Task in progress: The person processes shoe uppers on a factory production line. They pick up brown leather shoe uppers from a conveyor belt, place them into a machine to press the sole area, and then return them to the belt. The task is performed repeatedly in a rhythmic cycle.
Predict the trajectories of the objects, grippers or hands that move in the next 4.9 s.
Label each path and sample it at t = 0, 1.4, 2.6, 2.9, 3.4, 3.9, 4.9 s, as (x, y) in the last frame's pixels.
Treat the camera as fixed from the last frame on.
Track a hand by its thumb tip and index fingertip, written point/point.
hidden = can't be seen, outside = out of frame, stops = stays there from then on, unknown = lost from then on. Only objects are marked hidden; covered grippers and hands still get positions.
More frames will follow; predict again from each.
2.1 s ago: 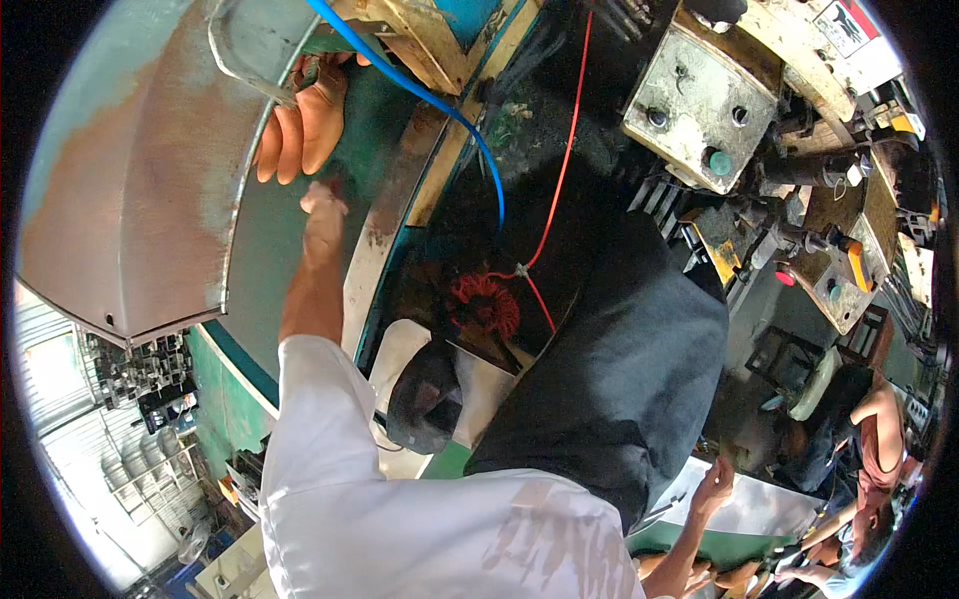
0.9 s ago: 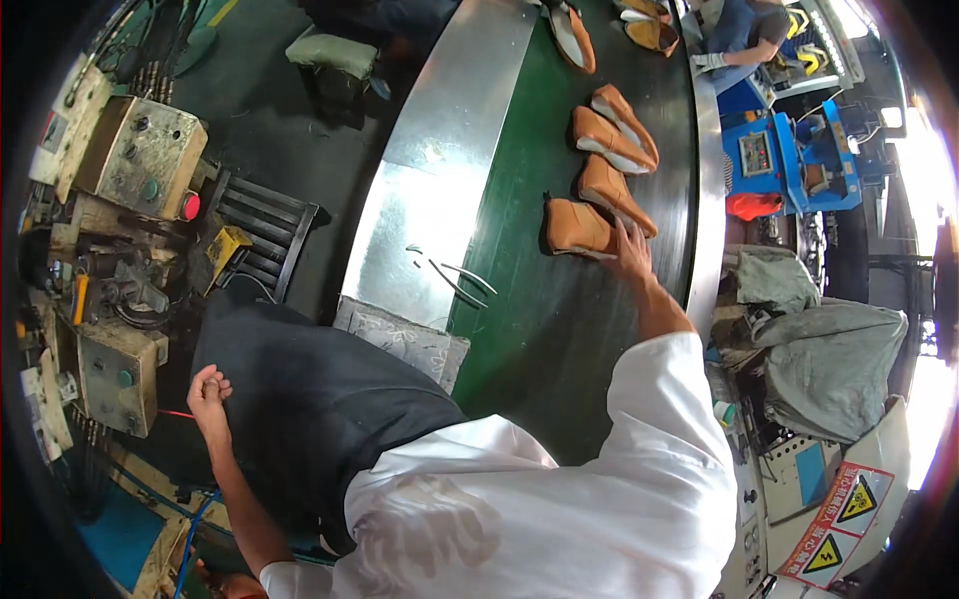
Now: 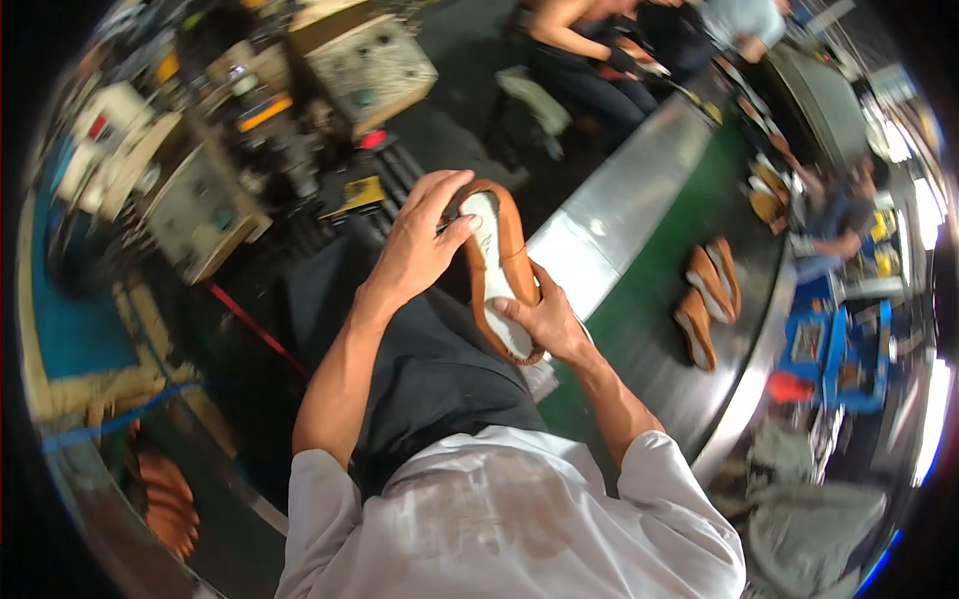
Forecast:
brown leather boot on last: (501, 270) (385, 317) (216, 73) (212, 63) (194, 27) (196, 10) (224, 41)
left hand: (465, 211)/(470, 178) (321, 278)/(342, 274) (324, 279)/(319, 268) (317, 283)/(312, 272) (322, 291)/(317, 276) (316, 286)/(316, 274) (267, 272)/(273, 266)
right hand: (493, 304)/(522, 262) (441, 377)/(395, 344) (252, 126)/(221, 87) (235, 112)/(216, 80) (208, 55)/(198, 34) (199, 54)/(190, 32) (677, 366)/(698, 345)

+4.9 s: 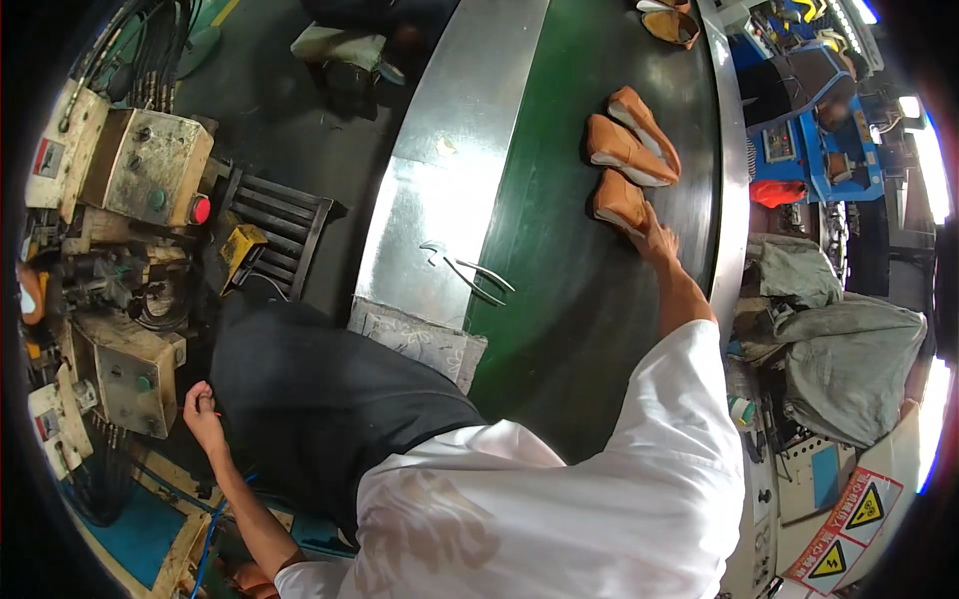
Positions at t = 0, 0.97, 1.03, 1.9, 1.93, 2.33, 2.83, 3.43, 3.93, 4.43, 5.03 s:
brown leather boot on last: hidden hidden hidden hidden hidden hidden hidden hidden (55, 317) (142, 469) (216, 451)
brown leather boot on last: (622, 207) (276, 364) (260, 391) (206, 437) (212, 446) (232, 459) (248, 445) (218, 431) (76, 283) (45, 318) (59, 326)
left hand: (201, 390)/(202, 381) (232, 344)/(221, 319) (223, 371)/(213, 352) (198, 476)/(174, 430) (197, 471)/(180, 426) (195, 456)/(201, 430) (215, 424)/(216, 412) (191, 399)/(194, 389) (58, 293)/(67, 280) (178, 476)/(185, 417) (234, 445)/(238, 414)
right hand: (634, 235)/(650, 201) (327, 368)/(308, 294) (313, 389)/(287, 320) (304, 397)/(245, 347) (308, 401)/(246, 356) (319, 406)/(252, 377) (251, 443)/(233, 403) (287, 425)/(239, 427) (142, 297)/(92, 285) (91, 311)/(58, 305) (107, 331)/(72, 319)

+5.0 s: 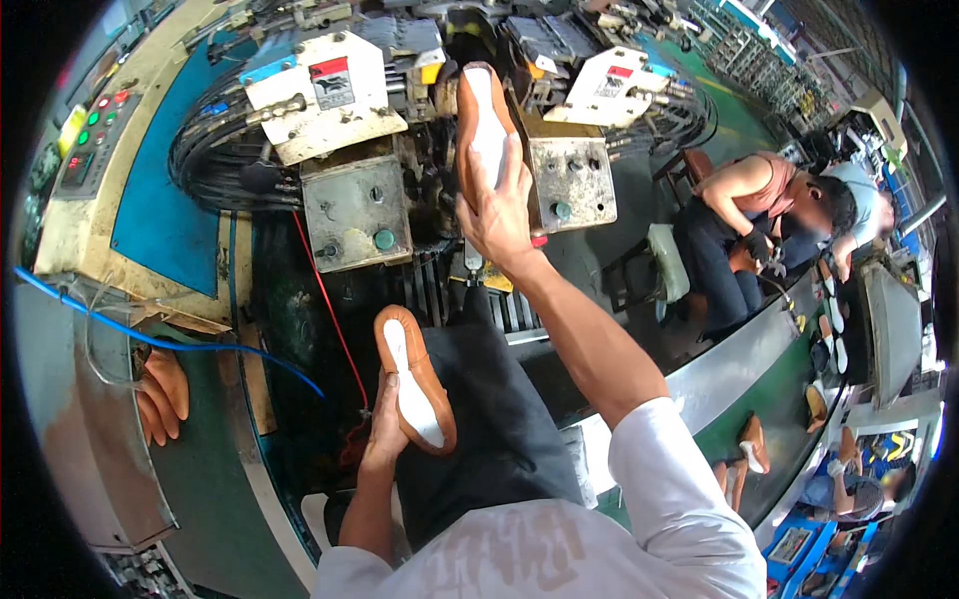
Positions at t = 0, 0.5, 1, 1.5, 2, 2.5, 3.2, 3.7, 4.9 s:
brown leather boot on last: (415, 380) (418, 368) (414, 348) (247, 433) (182, 367) stops
brown leather boot on last: (485, 138) (465, 74) (462, 48) (473, 74) stops
brown leather boot on last: (721, 479) (721, 479) (721, 479) (721, 479) (721, 479) (721, 479) (721, 479) (709, 502) (514, 429)
left hand: (384, 375)/(406, 364) (397, 381)/(395, 363) (393, 370)/(402, 354) (248, 422)/(231, 413) (202, 396)/(195, 364) (309, 404)/(304, 407) (545, 415)/(549, 409) (546, 404)/(551, 399) (474, 372)/(483, 355)
right hand: (464, 200)/(473, 147) (440, 123)/(453, 76) (438, 96)/(450, 49) (513, 201)/(500, 167) (607, 352)/(604, 345) (637, 413)/(633, 407) (659, 557)/(681, 555) (675, 509)/(701, 501) (512, 446)/(527, 389)

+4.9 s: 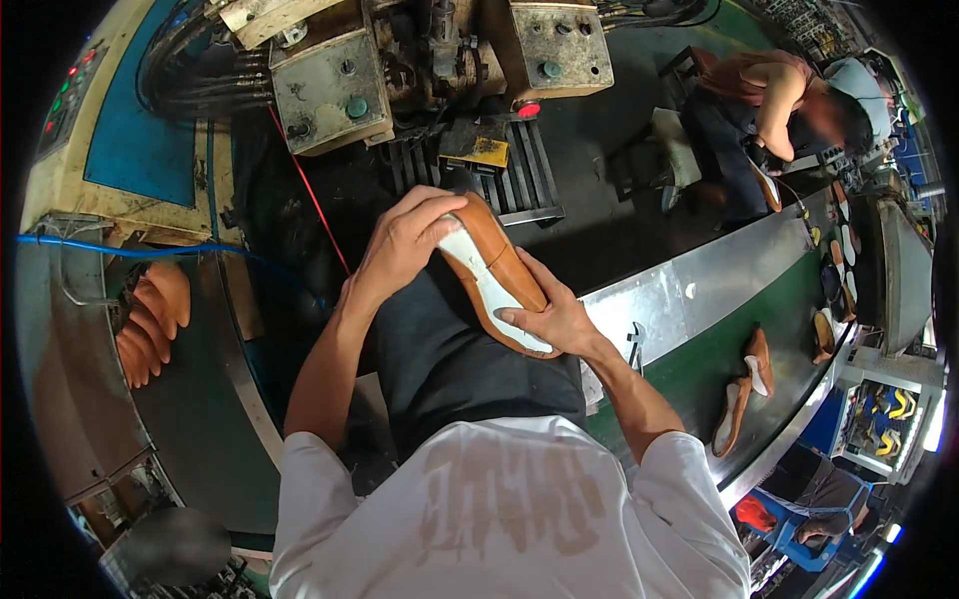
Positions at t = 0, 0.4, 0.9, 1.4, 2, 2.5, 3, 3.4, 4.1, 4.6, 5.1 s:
brown leather boot on last: outside outside outside outside outside outside (333, 160) (382, 203) (406, 125) (300, 195) (191, 395)
brown leather boot on last: (496, 276) (497, 271) (461, 247) (449, 282) (447, 232) (559, 8) outside outside outside outside outside
left hand: (453, 221)/(462, 201) (442, 221)/(450, 195) (400, 253)/(414, 196) (422, 224)/(427, 219) (375, 188)/(388, 195) outside (330, 203)/(343, 180) (384, 242)/(384, 217) (399, 195)/(402, 179) (325, 248)/(319, 231) (229, 403)/(194, 393)
right hand: (503, 314)/(520, 251) (506, 316)/(527, 252) (489, 303)/(525, 224) (485, 321)/(501, 244) (493, 300)/(462, 247) (582, 95)/(561, 23) (453, 36)/outside (449, 30)/outside outside outside (575, 176)/(564, 161)

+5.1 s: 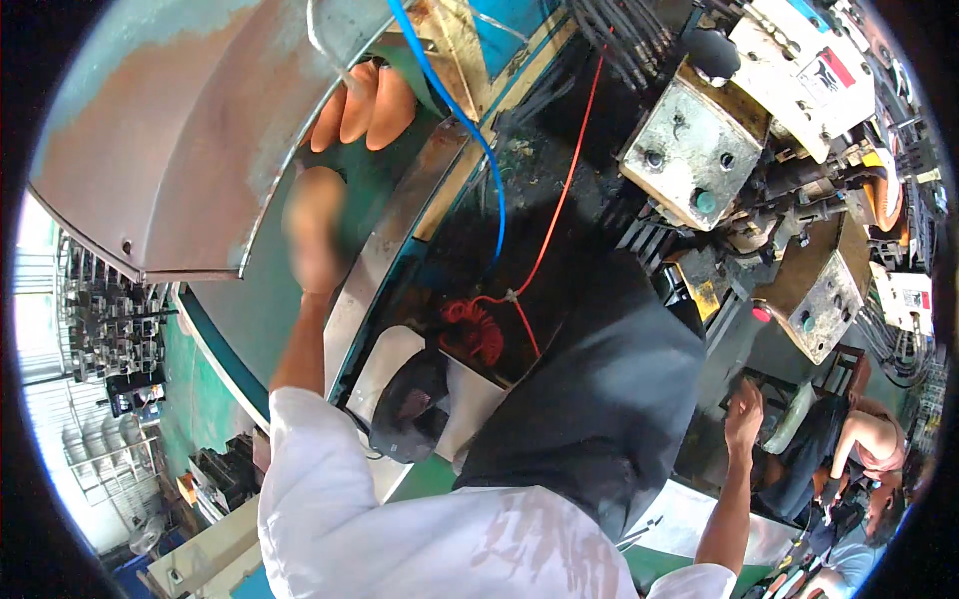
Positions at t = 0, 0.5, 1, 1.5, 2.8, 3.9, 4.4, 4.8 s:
brown leather boot on last: (315, 213) (306, 196) (293, 208) stops
brown leather boot on last: outside outside outside outside (722, 486) (691, 487) (623, 381) (634, 375)
left hand: (336, 246)/(316, 207) (292, 244)/(302, 205) (523, 231)/(519, 232) (673, 414)/(677, 411) (735, 405)/(746, 393) (712, 445)/(718, 429) (600, 293)/(601, 308) (603, 276)/(610, 288)
right hand: (743, 402)/(747, 383) (719, 484)/(723, 477) (663, 523)/(666, 517) outside (669, 469)/(710, 447) (627, 456)/(697, 433) (603, 436)/(652, 388) (617, 450)/(638, 409)

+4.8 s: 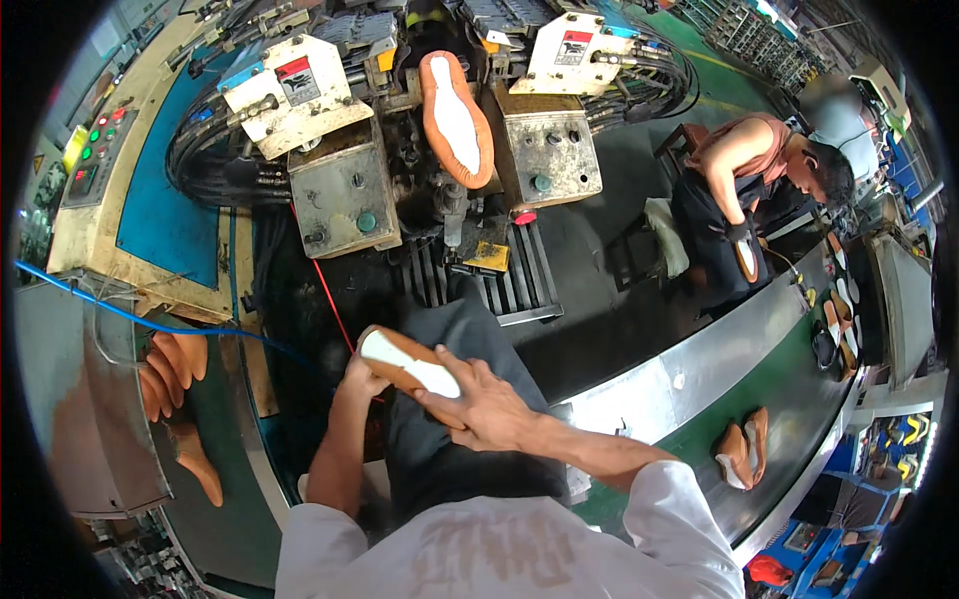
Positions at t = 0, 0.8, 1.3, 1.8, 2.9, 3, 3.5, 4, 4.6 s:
brown leather boot on last: (456, 120) (372, 183) (365, 347) (398, 326) (210, 426) (206, 438) (193, 459) (193, 463) hidden
brown leather boot on last: (415, 373) (464, 84) (444, 109) (429, 60) stops
left hand: (373, 332)/(385, 334) (341, 192)/(390, 179) (337, 348)/(381, 338) (373, 339)/(411, 331) (237, 437)/(215, 430) (236, 458)/(212, 440) (219, 487)/(204, 459) (213, 447)/(203, 432) (395, 335)/(402, 327)
right hand: (459, 427)/(422, 392) (468, 149)/(465, 93) (427, 168)/(436, 111) (409, 107)/(423, 62) (500, 181)/(477, 156) (513, 221)/(493, 199) (604, 288)/(596, 273) (627, 394)/(626, 387) (643, 527)/(659, 529)

